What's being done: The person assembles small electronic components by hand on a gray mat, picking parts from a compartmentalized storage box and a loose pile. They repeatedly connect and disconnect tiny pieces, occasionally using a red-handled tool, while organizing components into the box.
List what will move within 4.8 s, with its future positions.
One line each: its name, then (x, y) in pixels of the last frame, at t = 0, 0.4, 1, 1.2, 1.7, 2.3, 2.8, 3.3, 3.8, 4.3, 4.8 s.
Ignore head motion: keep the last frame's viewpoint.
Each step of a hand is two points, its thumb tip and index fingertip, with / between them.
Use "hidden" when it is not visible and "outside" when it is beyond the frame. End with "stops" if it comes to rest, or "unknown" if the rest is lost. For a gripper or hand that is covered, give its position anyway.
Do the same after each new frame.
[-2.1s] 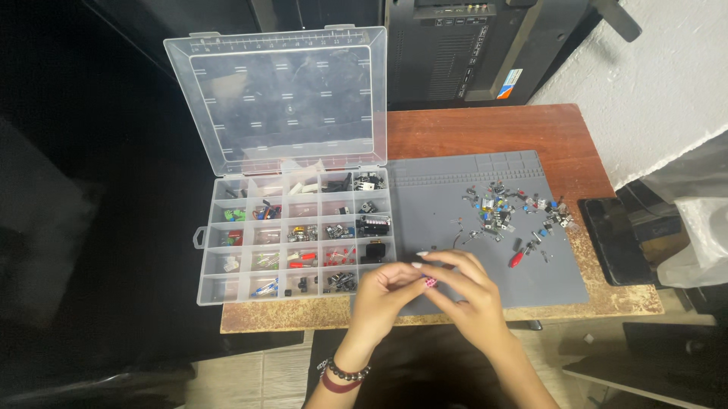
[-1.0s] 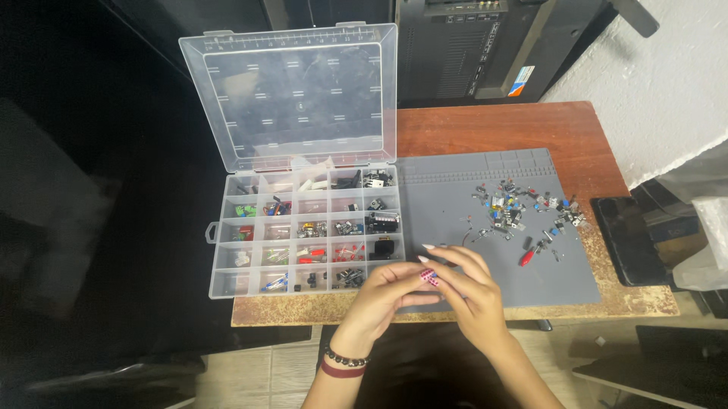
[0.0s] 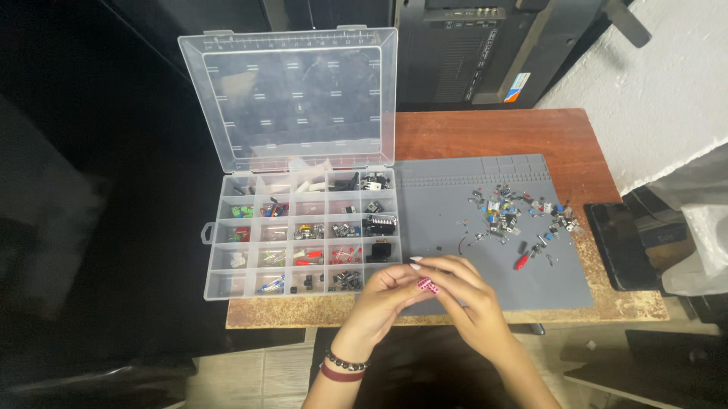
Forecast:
tiny metal-legged component: (423, 277) (427, 289) (425, 285) (458, 259) (462, 267) hidden hidden hidden hidden hidden hidden
small clear plastic component: hidden hidden hidden hidden hidden hidden hidden hidden (465, 226) (436, 260) (437, 258)
left hand: (426, 284)/(435, 272) (432, 300)/(434, 289) (425, 290)/(433, 287) (350, 263)/(355, 255) (237, 212)/(232, 207) (230, 210)/(211, 189) (276, 229)/(280, 213) (273, 244)/(279, 230) (363, 251)/(366, 233) (432, 272)/(440, 252) (433, 277)/(440, 256)
right hand: (435, 286)/(416, 270) (426, 298)/(421, 288) (421, 297)/(420, 278) (462, 273)/(458, 269) (468, 280)/(462, 275) (488, 272)/(483, 268) (569, 206)/(572, 209) (550, 215)/(555, 202) (468, 237)/(470, 234) (443, 260)/(439, 257) (440, 264)/(434, 263)

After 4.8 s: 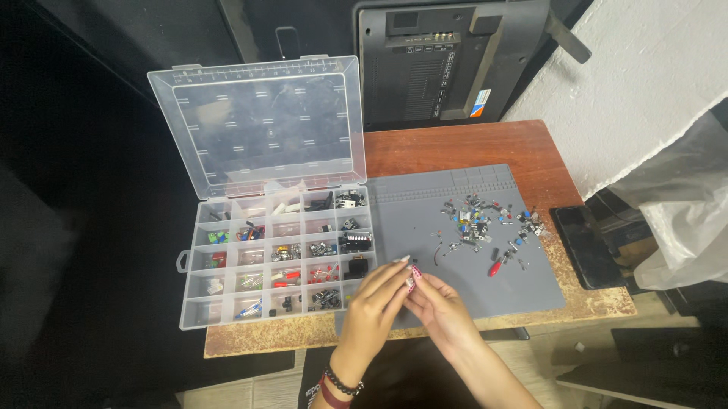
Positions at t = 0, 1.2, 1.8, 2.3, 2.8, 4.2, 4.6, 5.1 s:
small clear plastic component: (411, 270) hidden (429, 240) (404, 254) (413, 255) hidden (412, 279) (439, 278)
left hand: (406, 289)/(411, 268) (417, 294)/(416, 277) (402, 259)/(410, 240) (394, 253)/(408, 252) (408, 267)/(406, 245) (403, 282)/(404, 265) (268, 273)/(237, 258) (213, 292)/(197, 286)
right hand: (416, 277)/(410, 276) (423, 282)/(413, 290) (445, 244)/(432, 237) (416, 264)/(410, 246) (433, 253)/(420, 252) (405, 277)/(397, 268) (424, 282)/(419, 277) (448, 280)/(443, 279)

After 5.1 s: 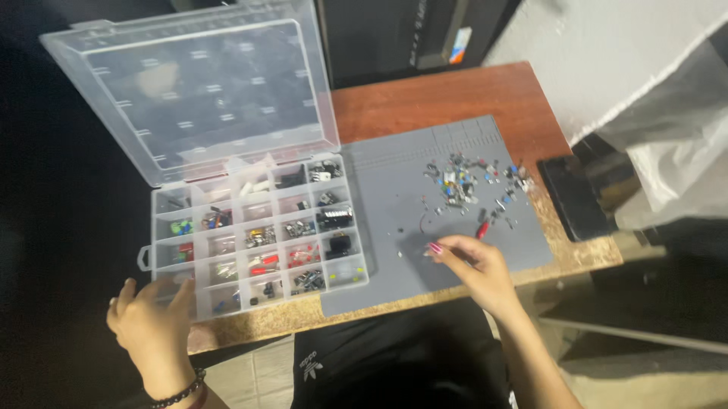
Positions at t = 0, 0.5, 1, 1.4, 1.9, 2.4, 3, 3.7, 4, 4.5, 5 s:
small white component: hidden hidden hidden (440, 200) (406, 240) (405, 240) (405, 231) hidden hidden hidden hidden
left hand: (189, 283)/(170, 277) (180, 279)/(143, 270) (201, 275)/(176, 262) (359, 234)/(364, 212) (420, 254)/(413, 232) (415, 249)/(417, 233) (412, 241)/(413, 228) (292, 243)/(295, 225) (166, 272)/(159, 265) (177, 287)/(172, 278) (185, 289)/(179, 278)
right hand: (437, 253)/(431, 252) (532, 181)/(536, 181) (495, 176)/(501, 168) (428, 203)/(449, 198) (411, 243)/(416, 228) (406, 242)/(412, 226) (396, 236)/(404, 223) (572, 195)/(537, 136) (534, 181)/(540, 179) (539, 211)/(546, 196) (537, 206)/(546, 200)

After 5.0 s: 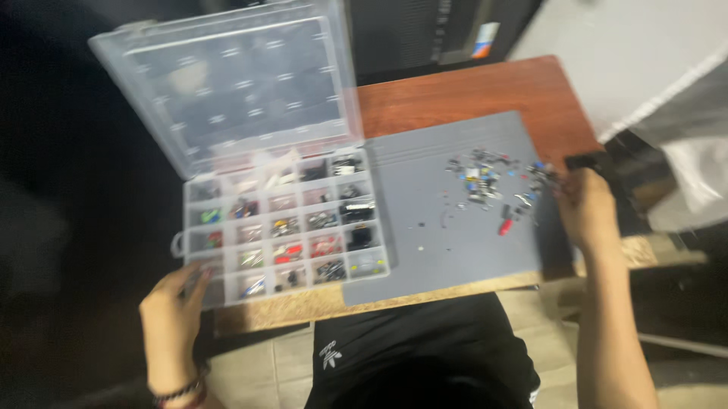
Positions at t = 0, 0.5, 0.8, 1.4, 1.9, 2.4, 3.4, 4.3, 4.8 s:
tiny wire-legged component: hidden hidden hidden (543, 167) (430, 198) (415, 221) (403, 212) hidden hidden
left hand: (207, 276)/(202, 266) (207, 276)/(204, 262) (209, 276)/(204, 260) (254, 254)/(243, 236) (403, 219)/(408, 188) (409, 246)/(420, 220) (397, 225)/(409, 205) (202, 272)/(207, 262) (212, 261)/(210, 260)
right hand: (560, 195)/(569, 188) (565, 190)/(571, 181) (567, 196)/(571, 181) (551, 170)/(556, 161) (439, 206)/(442, 186) (416, 234)/(423, 214) (408, 221)/(427, 211) (427, 255)/(423, 249) (444, 251)/(438, 246)

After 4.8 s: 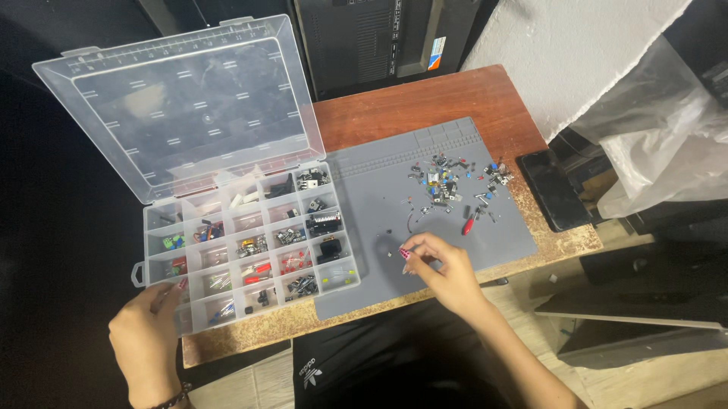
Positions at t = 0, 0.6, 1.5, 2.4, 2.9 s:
small silver component: hidden (467, 202) (411, 202) (385, 234) (372, 231)
left hand: (177, 290)/(175, 289) (179, 295)/(177, 286) (279, 255)/(282, 242) (391, 244)/(383, 227) (375, 236)/(372, 224)
right hand: (410, 257)/(405, 253) (469, 209)/(471, 203) (411, 208)/(418, 194) (385, 234)/(389, 230) (402, 234)/(398, 208)

